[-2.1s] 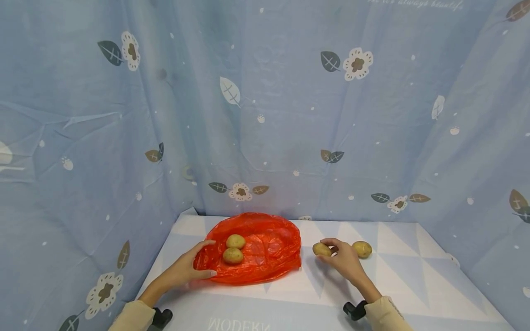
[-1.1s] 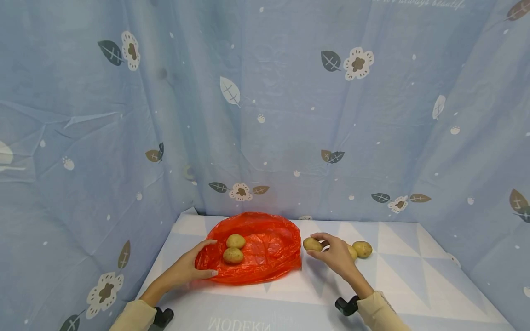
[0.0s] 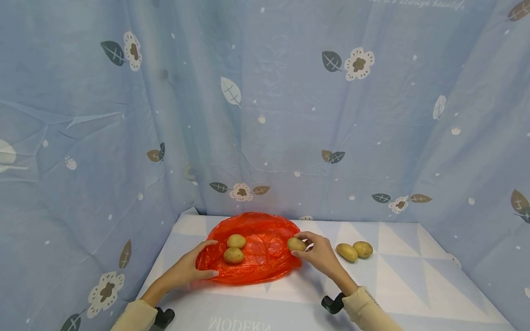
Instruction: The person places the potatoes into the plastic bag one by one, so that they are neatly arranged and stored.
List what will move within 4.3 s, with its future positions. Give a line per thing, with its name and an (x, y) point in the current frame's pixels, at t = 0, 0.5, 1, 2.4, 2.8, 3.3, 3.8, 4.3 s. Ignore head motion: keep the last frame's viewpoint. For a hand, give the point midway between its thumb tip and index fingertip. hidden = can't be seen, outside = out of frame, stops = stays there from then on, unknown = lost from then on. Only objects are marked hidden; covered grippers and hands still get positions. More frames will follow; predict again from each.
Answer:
yellow-brown potato: (296, 245) (289, 246) (280, 247) (255, 256) (250, 260) (244, 265) (240, 269) (240, 268)
right hand: (291, 246) (282, 246) (273, 249) (248, 258) (242, 261) (236, 266) stops

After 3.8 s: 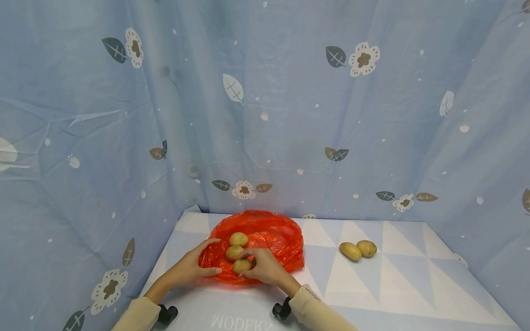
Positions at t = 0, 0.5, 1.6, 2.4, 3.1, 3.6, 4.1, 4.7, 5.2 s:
right hand: (235, 268) (238, 265) (270, 253) (301, 249) (325, 246) (342, 245) (356, 244) (362, 245) (364, 247)

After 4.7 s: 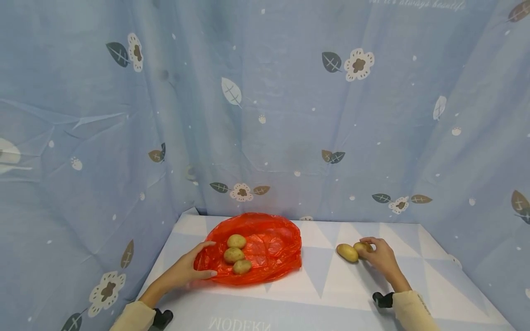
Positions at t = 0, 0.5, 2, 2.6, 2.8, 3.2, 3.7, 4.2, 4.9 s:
yellow-brown potato: (362, 249) (363, 249) (364, 244) (360, 240) (357, 238) (350, 238) (340, 237) (330, 237) (317, 236)
right hand: (358, 247) (361, 248) (361, 245) (357, 240) (354, 239) (348, 238) (337, 237) (327, 238) (313, 237)

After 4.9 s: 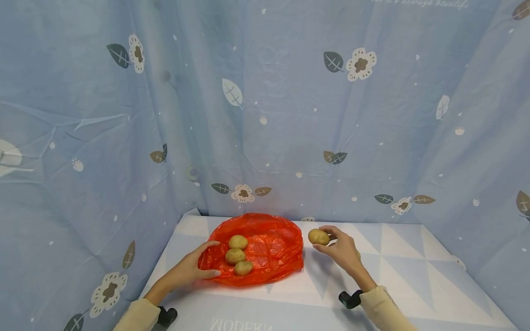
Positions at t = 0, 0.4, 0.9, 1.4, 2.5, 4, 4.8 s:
yellow-brown potato: (319, 237) (311, 238) (303, 238) (299, 234) (280, 237) (261, 239) (258, 242)
right hand: (315, 238) (306, 240) (298, 239) (294, 236) (275, 240) (255, 241) (252, 243)

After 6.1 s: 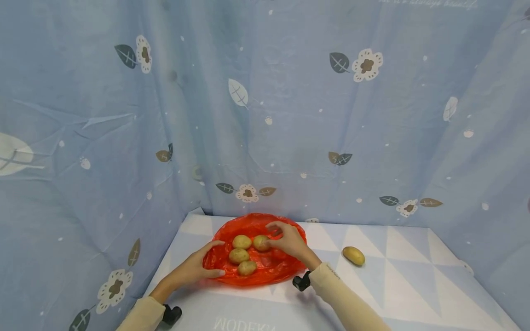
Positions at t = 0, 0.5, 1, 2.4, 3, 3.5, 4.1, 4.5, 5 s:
right hand: (262, 236) (276, 234) (291, 237) (333, 242) (344, 245) (349, 250) (348, 255) stops

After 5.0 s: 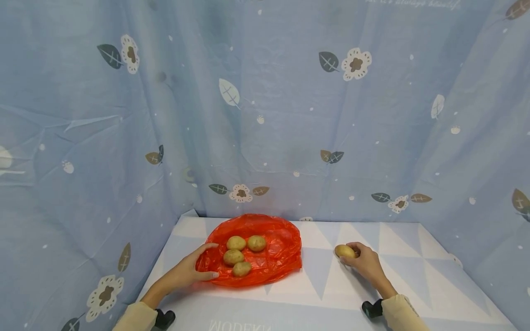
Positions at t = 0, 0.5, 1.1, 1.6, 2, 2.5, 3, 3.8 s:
oblong yellow potato: (345, 252) (344, 250) (337, 244) (331, 241) (325, 239) (316, 238) (307, 238) (290, 240)
right hand: (343, 253) (341, 251) (334, 245) (328, 241) (322, 240) (312, 239) (302, 240) (285, 240)

